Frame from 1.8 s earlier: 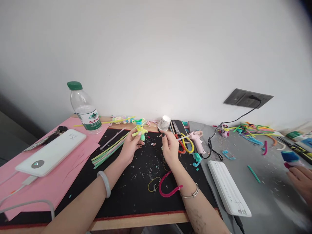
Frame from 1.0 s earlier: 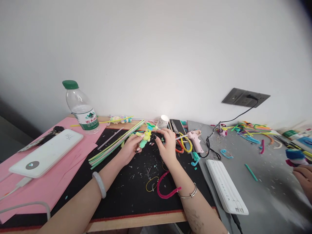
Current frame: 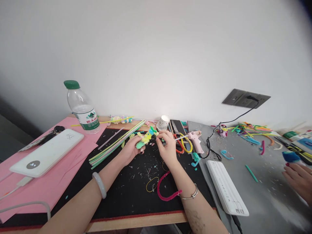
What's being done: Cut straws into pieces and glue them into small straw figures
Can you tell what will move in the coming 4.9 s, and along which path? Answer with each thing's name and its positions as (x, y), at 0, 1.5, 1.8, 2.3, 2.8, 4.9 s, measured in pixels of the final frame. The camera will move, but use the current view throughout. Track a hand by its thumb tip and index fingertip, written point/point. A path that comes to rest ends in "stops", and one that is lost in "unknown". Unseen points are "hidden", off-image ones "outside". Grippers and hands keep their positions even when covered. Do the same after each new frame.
yellow and green pipe-cleaner figure: (146, 138) (128, 135) (131, 136) (133, 137) (133, 137) (141, 135)
left hand: (144, 137)/(145, 138) (130, 128)/(129, 131) (134, 130)/(134, 132) (136, 131)/(136, 133) (136, 130)/(136, 133) (143, 134)/(145, 133)
right hand: (159, 138)/(157, 140) (173, 132)/(170, 138) (160, 136)/(160, 138) (162, 135)/(162, 139) (165, 134)/(163, 136) (175, 134)/(176, 125)

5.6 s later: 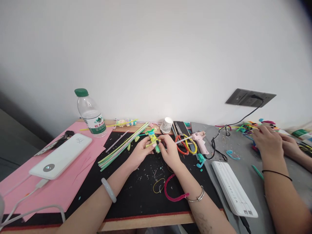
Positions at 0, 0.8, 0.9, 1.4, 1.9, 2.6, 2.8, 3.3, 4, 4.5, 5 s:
left hand: (156, 144)/(157, 137) (156, 144)/(153, 138) (156, 144)/(153, 138) (155, 144)/(153, 137) (154, 144)/(147, 138) unknown
right hand: (161, 143)/(158, 141) (161, 143)/(156, 141) (161, 143)/(156, 141) (161, 143)/(157, 141) (162, 141)/(161, 142) (161, 142)/(161, 146) stops

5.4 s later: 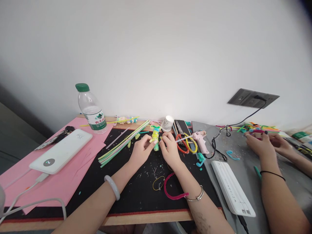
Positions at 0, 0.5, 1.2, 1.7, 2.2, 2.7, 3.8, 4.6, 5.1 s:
yellow and green pipe-cleaner figure: (156, 137) (156, 135) (161, 131) (162, 130) (170, 126) (167, 128) stops
left hand: (156, 142)/(154, 144) (154, 141)/(154, 142) (155, 142)/(154, 138) (143, 134)/(144, 137) (135, 129)/(135, 131) (139, 131)/(143, 137) (134, 129)/(138, 135) (148, 133)/(149, 138) (150, 139)/(149, 134)
right hand: (162, 140)/(161, 145) (162, 140)/(160, 142) (163, 139)/(165, 136) (165, 139)/(167, 136) (171, 135)/(174, 133) (169, 136)/(171, 134) (168, 136)/(171, 136) stops

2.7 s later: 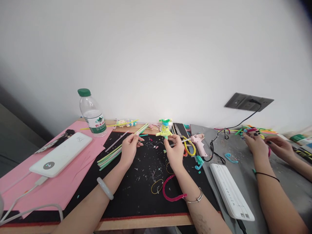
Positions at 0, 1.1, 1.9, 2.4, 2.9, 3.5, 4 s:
left hand: (138, 134)/(142, 140) (133, 132)/(137, 138) (146, 136)/(147, 141) (148, 142)/(148, 137) (146, 134)/(146, 138) (150, 142)/(150, 142) (149, 140)/(148, 142)

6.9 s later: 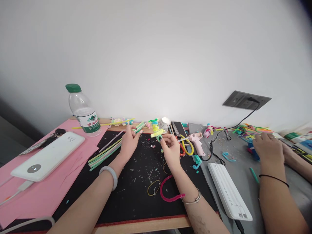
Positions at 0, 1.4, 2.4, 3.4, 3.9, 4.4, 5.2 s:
yellow and green pipe-cleaner figure: (157, 131) (146, 136) (143, 140) (133, 138) stops
left hand: (141, 132)/(137, 128) (147, 134)/(147, 132) (140, 136)/(145, 136) (133, 134)/(134, 134) (136, 135)/(136, 136) stops
right hand: (162, 139)/(163, 138) (155, 145)/(155, 140) (145, 151)/(142, 148) (162, 126)/(156, 124) (162, 122)/(160, 123) (161, 120)/(158, 122) (157, 124)/(151, 118)

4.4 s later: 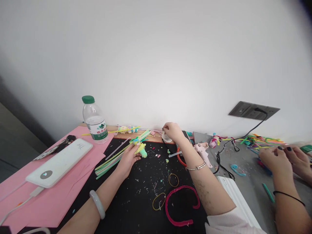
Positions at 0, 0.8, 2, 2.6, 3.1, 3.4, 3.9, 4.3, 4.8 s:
yellow and green pipe-cleaner figure: (140, 148) (141, 148) (140, 147) (140, 145) (139, 146) (147, 152) (144, 147) (147, 150) (149, 149)
curved magenta pipe cleaner: (166, 205) (166, 205) (166, 205) (166, 205) (175, 140) (142, 121) (107, 133) stops
left hand: (141, 144)/(141, 145) (142, 144)/(141, 145) (140, 143)/(142, 144) (141, 144)/(143, 145) (140, 144)/(142, 145) (150, 154)/(149, 152) (148, 148)/(147, 146) (152, 153)/(151, 147) (151, 153)/(150, 145)
right hand: (166, 129)/(163, 131) (162, 133)/(157, 127) (163, 136)/(167, 143) (184, 188)/(177, 183) (177, 140)/(174, 138) (141, 121)/(141, 123) (155, 137)/(152, 134) (155, 155)/(152, 150) (157, 155)/(153, 151)

